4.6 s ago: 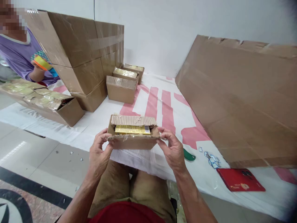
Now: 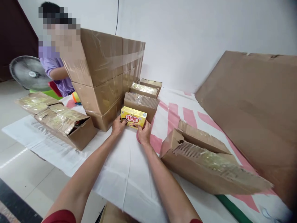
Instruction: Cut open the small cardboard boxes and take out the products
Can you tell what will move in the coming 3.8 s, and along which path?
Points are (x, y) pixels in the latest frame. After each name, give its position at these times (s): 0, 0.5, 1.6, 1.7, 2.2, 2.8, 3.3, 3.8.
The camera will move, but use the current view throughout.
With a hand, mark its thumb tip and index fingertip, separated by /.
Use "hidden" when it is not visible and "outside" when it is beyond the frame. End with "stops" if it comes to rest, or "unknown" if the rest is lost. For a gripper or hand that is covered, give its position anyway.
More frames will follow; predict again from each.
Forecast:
small cardboard box with torn corrugated flaps: (202, 161) (202, 161) (198, 164) (202, 166) (177, 158) (152, 136) (134, 126) (133, 122)
left hand: (125, 120)/(125, 117) (129, 123)/(123, 114) (185, 154)/(170, 137) (185, 154)/(172, 139) (155, 151)/(149, 143) (139, 147)/(123, 137) (141, 144)/(126, 133) (142, 136)/(125, 127)

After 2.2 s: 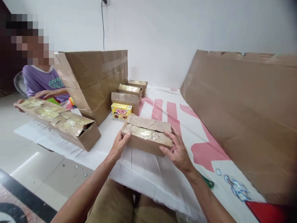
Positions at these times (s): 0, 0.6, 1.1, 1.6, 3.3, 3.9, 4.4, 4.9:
small cardboard box with torn corrugated flaps: (148, 135) (132, 124) (119, 117) (119, 116) (127, 101) stops
small taped cardboard box: (78, 129) (78, 129) (78, 129) (78, 129) (78, 129) (98, 134) (138, 153) (138, 154)
green utility knife: (207, 181) (207, 181) (207, 181) (207, 181) (207, 181) (207, 181) (207, 181) (188, 168)
left hand: (130, 131)/(129, 128) (121, 132)/(111, 127) (125, 131)/(114, 125) (127, 126)/(114, 120) (145, 129)/(134, 115) (68, 130)/(61, 128) (107, 161)/(107, 155) (119, 147)/(120, 140)
right hand: (160, 145)/(163, 131) (140, 129)/(144, 120) (130, 124)/(137, 114) (134, 132)/(136, 125) unknown

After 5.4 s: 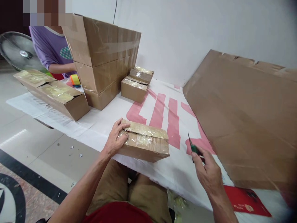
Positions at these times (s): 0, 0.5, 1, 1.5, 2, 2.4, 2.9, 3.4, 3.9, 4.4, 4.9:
green utility knife: (196, 151) (146, 143) (153, 144) (150, 145) (155, 145) (160, 148) (174, 147) (185, 165) (188, 171) (191, 178) (191, 178)
left hand: (125, 134)/(129, 125) (125, 135)/(129, 126) (124, 137)/(129, 127) (123, 137)/(129, 127) (124, 138)/(130, 127) (124, 138)/(130, 127) (124, 138)/(129, 127) (125, 136)/(124, 127) (126, 143)/(126, 136) (125, 141)/(126, 139) (127, 143)/(123, 131)
right hand: (191, 152)/(190, 145) (150, 147)/(149, 144) (156, 149)/(156, 146) (153, 148)/(152, 145) (155, 147)/(156, 146) (161, 148)/(161, 146) (175, 148)/(175, 147) (183, 165)/(182, 160) (157, 139)/(154, 135) (157, 121)/(157, 124) (152, 147)/(151, 140)

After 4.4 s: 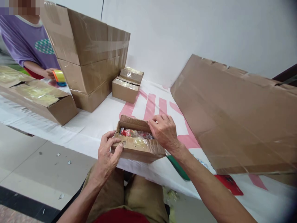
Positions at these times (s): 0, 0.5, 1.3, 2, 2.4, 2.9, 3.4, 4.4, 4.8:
small taped cardboard box: (138, 141) (136, 143) (140, 148) (138, 148) (138, 145) (143, 134) (158, 127) stops
red and clear snack bag: (135, 134) (135, 134) (135, 134) (132, 139) (138, 134) (210, 121) (194, 148) (155, 172) (145, 176)
left hand: (119, 143)/(120, 141) (122, 145)/(117, 133) (115, 152)/(117, 149) (126, 150)/(117, 129) (124, 143)/(117, 128) (130, 135)/(126, 129) (141, 166)/(138, 153) (107, 179)/(115, 143) (107, 183)/(102, 141)
right hand: (150, 121)/(150, 124) (147, 147)/(146, 140) (150, 157)/(143, 159) (146, 140)/(144, 143) (161, 137)/(159, 138) (239, 139)/(243, 141) (213, 157)/(210, 155) (185, 170)/(183, 145) (186, 181)/(182, 152)

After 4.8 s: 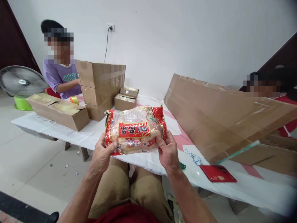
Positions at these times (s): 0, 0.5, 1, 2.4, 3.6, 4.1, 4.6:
small taped cardboard box: (151, 126) (151, 126) (151, 126) (151, 126) (133, 122) (122, 112) (123, 109)
red and clear snack bag: (135, 130) (123, 129) (106, 124) (124, 108) (127, 97) stops
left hand: (118, 142)/(113, 128) (106, 139)/(103, 131) (96, 132)/(91, 132) (123, 114)/(118, 107) (124, 123)/(115, 119) (126, 122)/(116, 115) (128, 117)/(119, 111)
right hand: (157, 135)/(158, 127) (140, 137)/(137, 130) (119, 129)/(121, 124) (120, 144)/(117, 137) (141, 127)/(148, 114) (129, 118)/(135, 109) (136, 122)/(139, 118)

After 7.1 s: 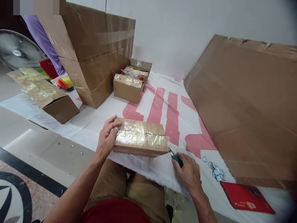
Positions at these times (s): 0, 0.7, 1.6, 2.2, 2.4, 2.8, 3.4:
small taped cardboard box: (140, 138) (140, 136) (139, 136) (141, 139) (141, 139) (141, 139) (141, 146)
green utility knife: (178, 160) (180, 142) (159, 133) (179, 153) (176, 153) stops
left hand: (118, 126)/(122, 123) (117, 127)/(121, 121) (116, 128)/(120, 121) (117, 133)/(115, 125) (119, 142)/(115, 131) (120, 144)/(116, 130) (122, 146)/(117, 145)
right hand: (174, 157)/(175, 153) (182, 145)/(176, 140) (164, 133)/(165, 139) (175, 149)/(174, 148) (175, 145)/(172, 140) (170, 147)/(170, 138) (176, 178)/(165, 166)

